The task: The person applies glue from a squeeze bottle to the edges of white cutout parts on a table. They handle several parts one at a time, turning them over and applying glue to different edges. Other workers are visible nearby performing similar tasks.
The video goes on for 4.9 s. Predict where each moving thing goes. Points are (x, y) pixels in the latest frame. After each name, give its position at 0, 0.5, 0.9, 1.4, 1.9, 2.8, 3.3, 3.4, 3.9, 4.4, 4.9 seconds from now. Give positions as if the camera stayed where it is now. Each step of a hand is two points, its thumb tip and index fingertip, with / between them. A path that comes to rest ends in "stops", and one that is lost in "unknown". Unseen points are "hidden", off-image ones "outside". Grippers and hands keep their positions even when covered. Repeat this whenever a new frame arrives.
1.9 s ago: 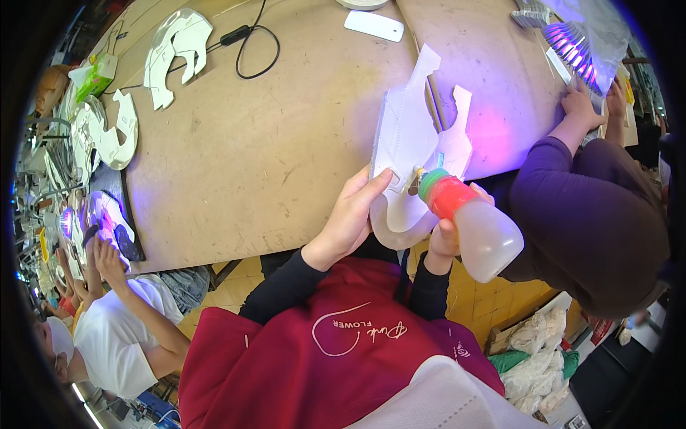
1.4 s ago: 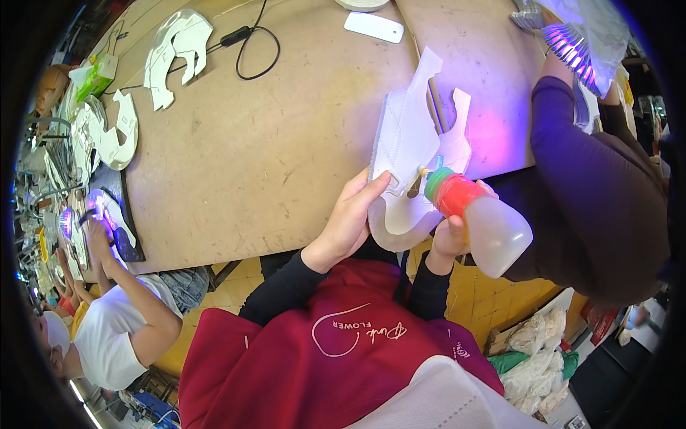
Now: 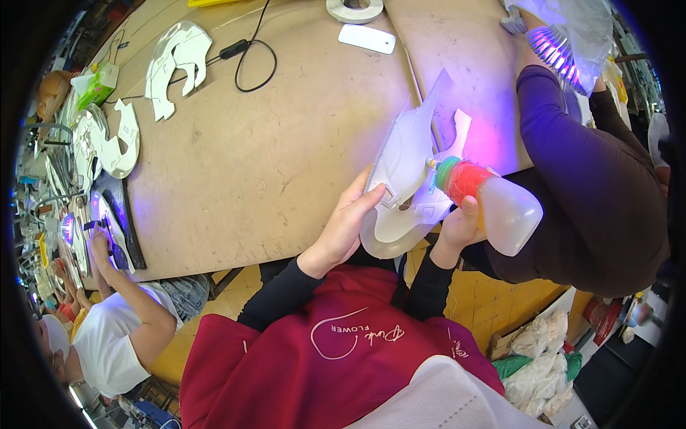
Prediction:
glue squeeze bottle with red band and green cap: (489, 199) (493, 192) (496, 185) (484, 193) (485, 186) (492, 193) (464, 194) (461, 198) (416, 169) stops
white shoe upper cutout with silver rim: (413, 175) (412, 174) (412, 175) (408, 174) (408, 169) (372, 160) (368, 155) (362, 148) (200, 124) (104, 125) (123, 131)
left hand: (382, 185)/(391, 162) (381, 184)/(388, 162) (379, 184)/(389, 161) (377, 174)/(386, 151) (377, 170)/(385, 147) (329, 155)/(335, 139) (324, 198)/(318, 168) (308, 186)/(302, 155) (145, 193)/(144, 163) (94, 171)/(95, 166) (184, 97)/(168, 97)
right hand: (465, 194)/(497, 174) (470, 185)/(500, 169) (483, 178)/(504, 168) (470, 189)/(498, 174) (469, 180)/(492, 165) (514, 203)/(493, 174) (480, 204)/(457, 175) (476, 210)/(449, 178) (429, 166)/(407, 157) (436, 173)/(411, 158) (436, 171)/(408, 159)

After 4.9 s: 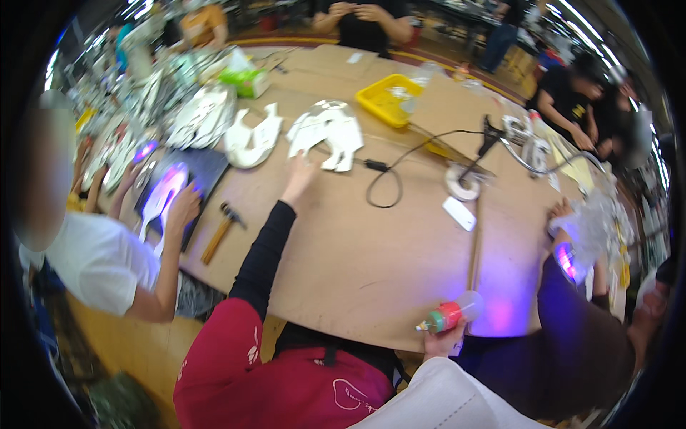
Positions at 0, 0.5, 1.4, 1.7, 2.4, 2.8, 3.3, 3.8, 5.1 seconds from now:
glue squeeze bottle with red band and green cap: (453, 313) (452, 313) (462, 318) (459, 317) (460, 342) (481, 354) (488, 364) (491, 357) (494, 342)
white shoe upper cutout with silver rim: (326, 132) (325, 131) (341, 218) (348, 220) (401, 273) (408, 281) (406, 252) (414, 257) (471, 276)
left hand: (317, 163)/(302, 150) (311, 165)/(302, 157) (359, 270)/(369, 248) (311, 204)/(302, 183) (381, 278)/(381, 264) (377, 269)/(385, 272) (381, 261)/(388, 255) (399, 242)/(402, 222) (456, 293)/(459, 273)
right hand: (467, 318)/(450, 305) (466, 319)/(449, 303) (481, 322)/(459, 306) (474, 322)/(459, 304) (432, 349)/(466, 326) (463, 361)/(494, 338) (480, 373)/(499, 349) (482, 360)/(499, 344) (485, 342)/(501, 330)

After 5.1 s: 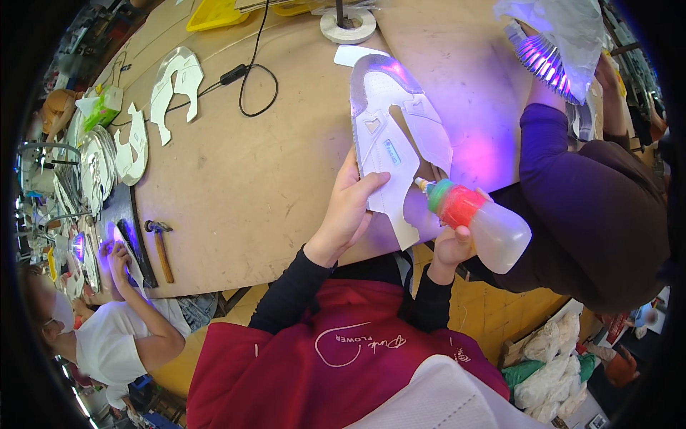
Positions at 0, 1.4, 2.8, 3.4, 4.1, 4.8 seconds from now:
white shoe upper cutout with silver rim: (400, 139) (397, 152) (396, 163) (396, 166) (396, 178) (403, 184)
left hand: (386, 173)/(382, 140) (380, 193)/(378, 151) (372, 209)/(373, 163) (373, 213)/(374, 166) (373, 222)/(384, 187) (374, 226)/(388, 193)
right hand: (462, 230)/(487, 194) (444, 233)/(477, 189) (444, 226)/(488, 184) (444, 225)/(488, 181) (440, 231)/(483, 183) (449, 222)/(491, 178)

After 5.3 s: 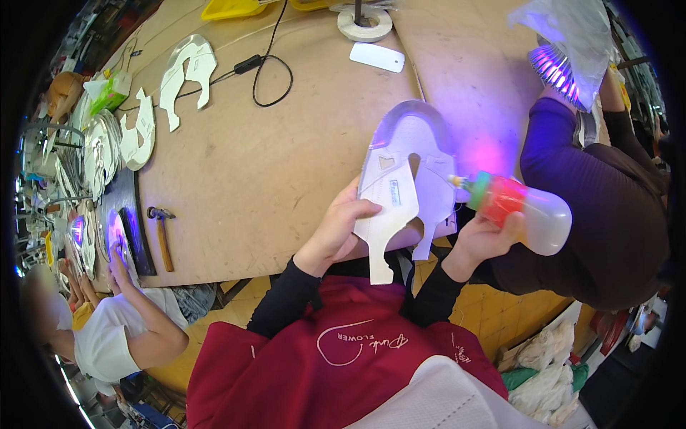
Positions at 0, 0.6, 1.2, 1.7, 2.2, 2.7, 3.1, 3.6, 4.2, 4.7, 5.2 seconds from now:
glue squeeze bottle with red band and green cap: (518, 209) (469, 211) (465, 198) (473, 200) (477, 198) (479, 196) (478, 195) (520, 222) (501, 243) (524, 271) (500, 229)
white shoe upper cutout with silver rim: (407, 180) (395, 183) (398, 191) (400, 198) (403, 205) (403, 205) (402, 205) (362, 155) (373, 164) (384, 121) (420, 157)
left hand: (379, 208)/(389, 176) (368, 182)/(375, 165) (374, 192)/(381, 174) (377, 200)/(385, 181) (378, 203)/(389, 186) (378, 204)/(388, 186) (377, 205)/(386, 186) (361, 218)/(370, 207) (318, 144)/(320, 132) (316, 132)/(324, 110) (383, 194)/(373, 146)
right hand: (518, 214)/(522, 187) (453, 216)/(477, 190) (445, 198)/(467, 179) (453, 199)/(480, 178) (457, 195)/(486, 175) (462, 196)/(490, 175) (455, 193)/(485, 173) (538, 239)/(524, 204) (507, 268)/(505, 209) (523, 315)/(531, 238) (494, 248)/(503, 199)

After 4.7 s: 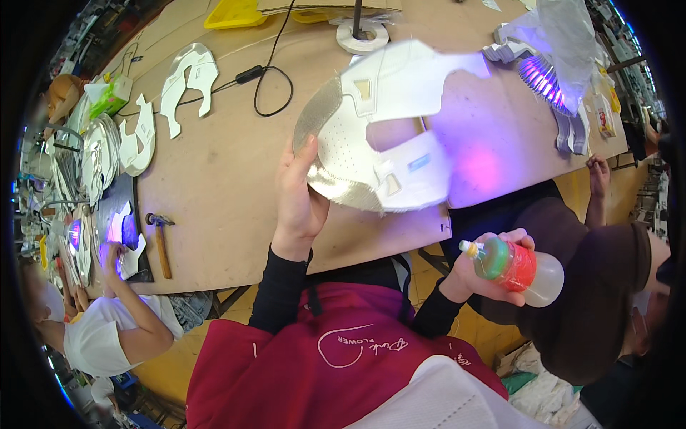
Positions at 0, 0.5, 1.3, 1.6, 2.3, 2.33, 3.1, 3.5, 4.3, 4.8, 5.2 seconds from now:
glue squeeze bottle with red band and green cap: (517, 269) (492, 231) (468, 208) (469, 204) (470, 199) (470, 199) (473, 200) (495, 219) (460, 227) (461, 226) (465, 224)
white shoe upper cutout with silver rim: (381, 131) (414, 165) (419, 171) (418, 173) (415, 175) (415, 175) (415, 176) (410, 187) (401, 168) (408, 172) (410, 176)
left hand: (318, 140)/(324, 120) (380, 200)/(369, 155) (396, 216)/(387, 155) (397, 218)/(387, 157) (393, 222)/(387, 165) (393, 222)/(387, 165) (391, 223)/(389, 175) (375, 200)/(376, 183) (382, 194)/(384, 184) (388, 204)/(389, 189) (390, 207)/(391, 188)
right hand: (518, 312)/(522, 237) (487, 248)/(494, 203) (451, 211)/(475, 184) (449, 207)/(476, 183) (450, 202)/(474, 177) (451, 202)/(475, 177) (451, 201)/(478, 177) (493, 229)/(494, 192) (443, 238)/(465, 201) (437, 235)/(459, 196) (441, 233)/(465, 194)

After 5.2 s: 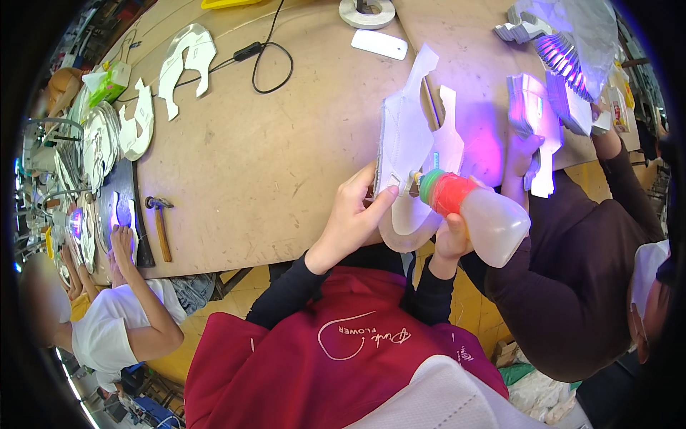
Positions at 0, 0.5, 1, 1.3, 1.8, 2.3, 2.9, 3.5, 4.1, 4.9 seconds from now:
glue squeeze bottle with red band and green cap: (475, 211) (480, 204) (483, 197) (485, 196) (489, 192) (499, 185) (483, 182) (498, 189) (472, 194) (474, 200)
white shoe upper cutout with silver rim: (417, 157) (415, 160) (413, 163) (413, 165) (413, 170) (410, 178) (397, 179) (395, 178) stops
right hand: (449, 219)/(475, 178) (455, 206)/(480, 174) (458, 198)/(484, 169) (460, 195)/(489, 171) (468, 190)/(495, 168) (479, 180)/(506, 165) (452, 181)/(490, 160) (476, 186)/(506, 165) (450, 196)/(478, 171) (456, 208)/(477, 176)

